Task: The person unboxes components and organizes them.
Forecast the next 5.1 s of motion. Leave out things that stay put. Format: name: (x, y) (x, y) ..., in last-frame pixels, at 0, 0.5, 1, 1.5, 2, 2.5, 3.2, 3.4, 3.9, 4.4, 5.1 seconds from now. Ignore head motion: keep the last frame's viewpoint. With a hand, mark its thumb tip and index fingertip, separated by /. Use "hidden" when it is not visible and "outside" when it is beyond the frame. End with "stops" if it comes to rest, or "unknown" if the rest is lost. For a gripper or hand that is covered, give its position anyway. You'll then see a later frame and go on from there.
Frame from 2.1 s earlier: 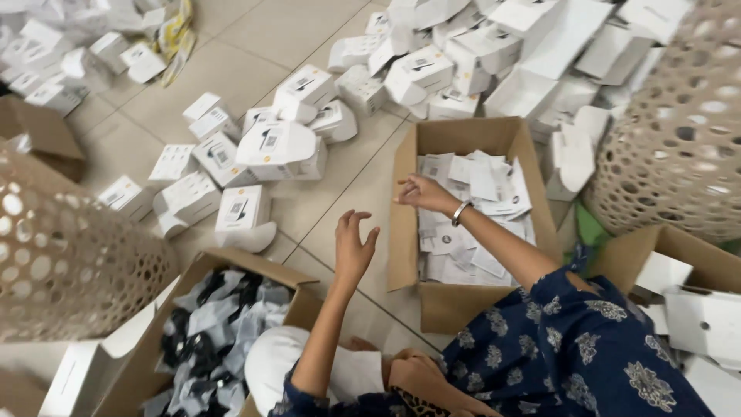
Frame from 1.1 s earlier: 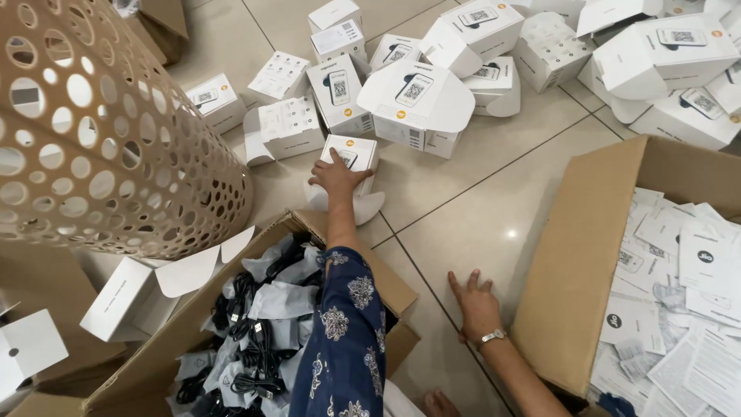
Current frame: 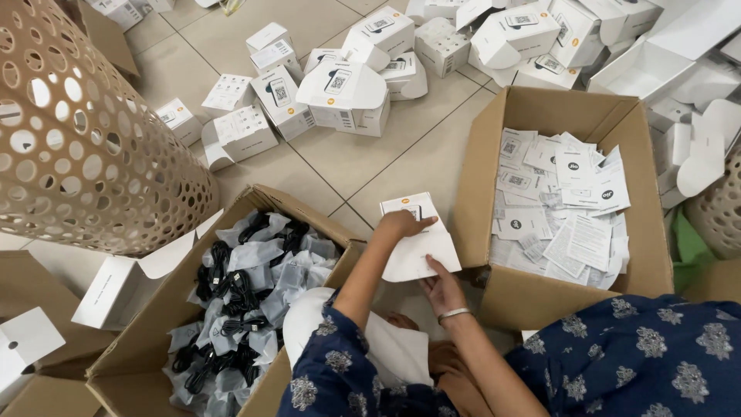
white product box with flip lid: (415, 235) (411, 246) (408, 246) (417, 241) (417, 241) (417, 241) (421, 236) (414, 244) (417, 240) (390, 241) (412, 243)
white folded cardboard insert: hidden (410, 245) (407, 240) (576, 214) outside outside stops
coiled black cable in wrapper: hidden hidden hidden (417, 246) (417, 246) (413, 245) (408, 245) (407, 245) (401, 233) (394, 218) hidden
left hand: (434, 218)/(403, 217) (371, 161)/(355, 161) (391, 168)/(377, 168) (569, 213)/(559, 179) outside (481, 211)/(481, 197) (416, 191)/(407, 181) (409, 184)/(400, 173) (388, 172)/(378, 161) (371, 163)/(360, 150) (360, 166)/(348, 160)
right hand: (432, 258)/(429, 254) (412, 230)/(414, 196) (428, 257)/(414, 217) (580, 256)/(614, 201) outside (504, 260)/(502, 236) (402, 251)/(408, 236) (409, 253)/(409, 239) (400, 242)/(397, 235) (390, 216)/(392, 208) (418, 266)/(410, 247)

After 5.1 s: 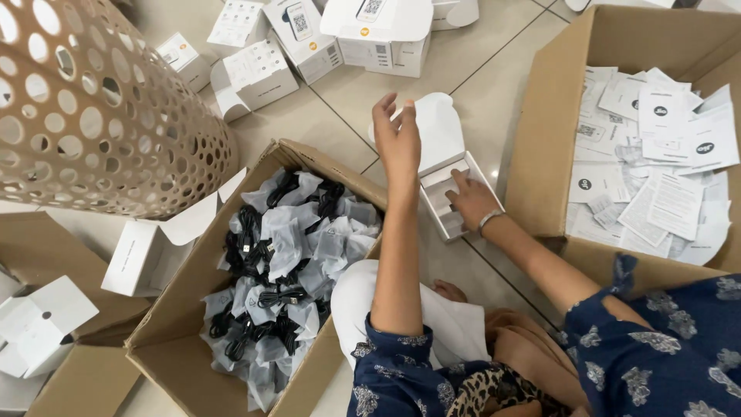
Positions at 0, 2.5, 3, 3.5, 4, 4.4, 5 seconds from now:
white product box with flip lid: (457, 195) outside (673, 225) (559, 190) (534, 198) (602, 202) (558, 215)
printed paper leaflets: hidden outside (650, 243) outside (632, 175) stops
left hand: (407, 106)/(391, 98) outside (631, 125)/(629, 128) (514, 121)/(518, 108) (501, 143)/(493, 128) (533, 116)/(564, 100) (536, 181)/(509, 146)

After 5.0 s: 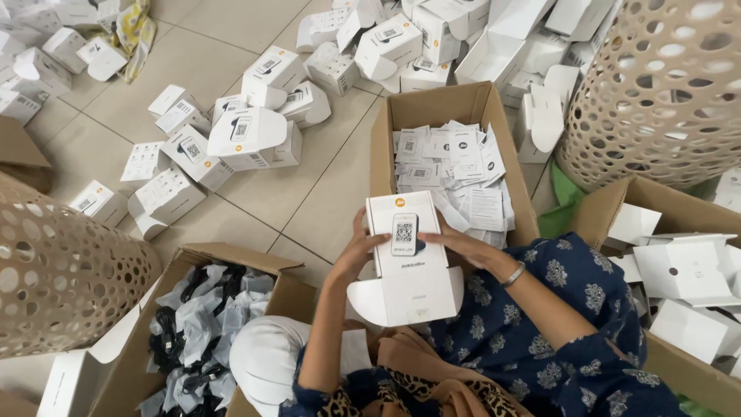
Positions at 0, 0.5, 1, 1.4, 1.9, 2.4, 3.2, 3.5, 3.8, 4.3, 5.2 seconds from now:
white product box with flip lid: (408, 249) (450, 100) hidden hidden hidden hidden hidden hidden hidden hidden hidden
white product box with flip lid: (255, 139) (255, 139) (255, 139) (255, 139) (273, 99) (278, 107) (322, 188) (334, 189) (354, 185) (360, 228) (359, 256)
white folded cardboard insert: hidden hidden hidden hidden hidden hidden (319, 164) (336, 161) (383, 180) (370, 261) (477, 216)
coiled black cable in wrapper: hidden hidden hidden hidden hidden hidden (329, 188) (338, 187) (362, 181) (362, 206) (360, 263)
left hand: (384, 229)/(367, 207) (373, 187)/(358, 166) (377, 183)/(359, 167) (331, 178)/(302, 164) (288, 138)/(262, 124) (318, 139)/(291, 107) (340, 232)/(326, 240) (326, 227)/(316, 234) (289, 202)/(287, 193) (300, 198)/(312, 174) (438, 212)/(449, 204)
right hand: (426, 226)/(434, 205) (478, 80)/(467, 93) (399, 130)/(401, 114) (389, 239)/(362, 197) (398, 238)/(364, 192) (398, 236)/(364, 192) (386, 208)/(386, 192) (345, 259)/(340, 232) (347, 256)/(338, 241) (372, 277)/(354, 250) (460, 242)/(452, 219)

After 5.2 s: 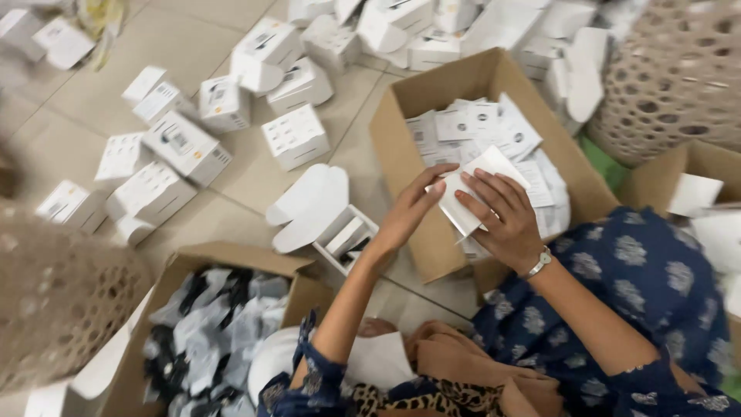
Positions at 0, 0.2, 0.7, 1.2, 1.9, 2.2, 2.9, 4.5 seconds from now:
white product box with flip lid: (345, 240) (345, 240) (345, 240) (345, 240) (369, 255) (371, 259) (362, 263) (497, 186)
white folded cardboard insert: (480, 191) (575, 213) (707, 249) hidden hidden hidden hidden hidden
coiled black cable in wrapper: (357, 247) (357, 247) (357, 247) (359, 258) (363, 271) (365, 251) hidden hidden
white inner cardboard tray: (344, 236) (344, 236) (344, 236) (344, 236) (344, 236) (344, 236) (344, 236) outside
left hand: (443, 187)/(454, 179) (565, 233)/(567, 192) (739, 231)/(738, 189) (423, 201)/(418, 182) (353, 207)/(346, 201) (350, 206)/(342, 199) (222, 213)/(218, 203) (448, 134)/(445, 123)
right hand: (468, 219)/(459, 194) (584, 231)/(577, 208) (685, 291)/outside (497, 232)/(493, 212) (360, 284)/(360, 266) (358, 259)/(362, 244) (300, 267)/(288, 247) outside

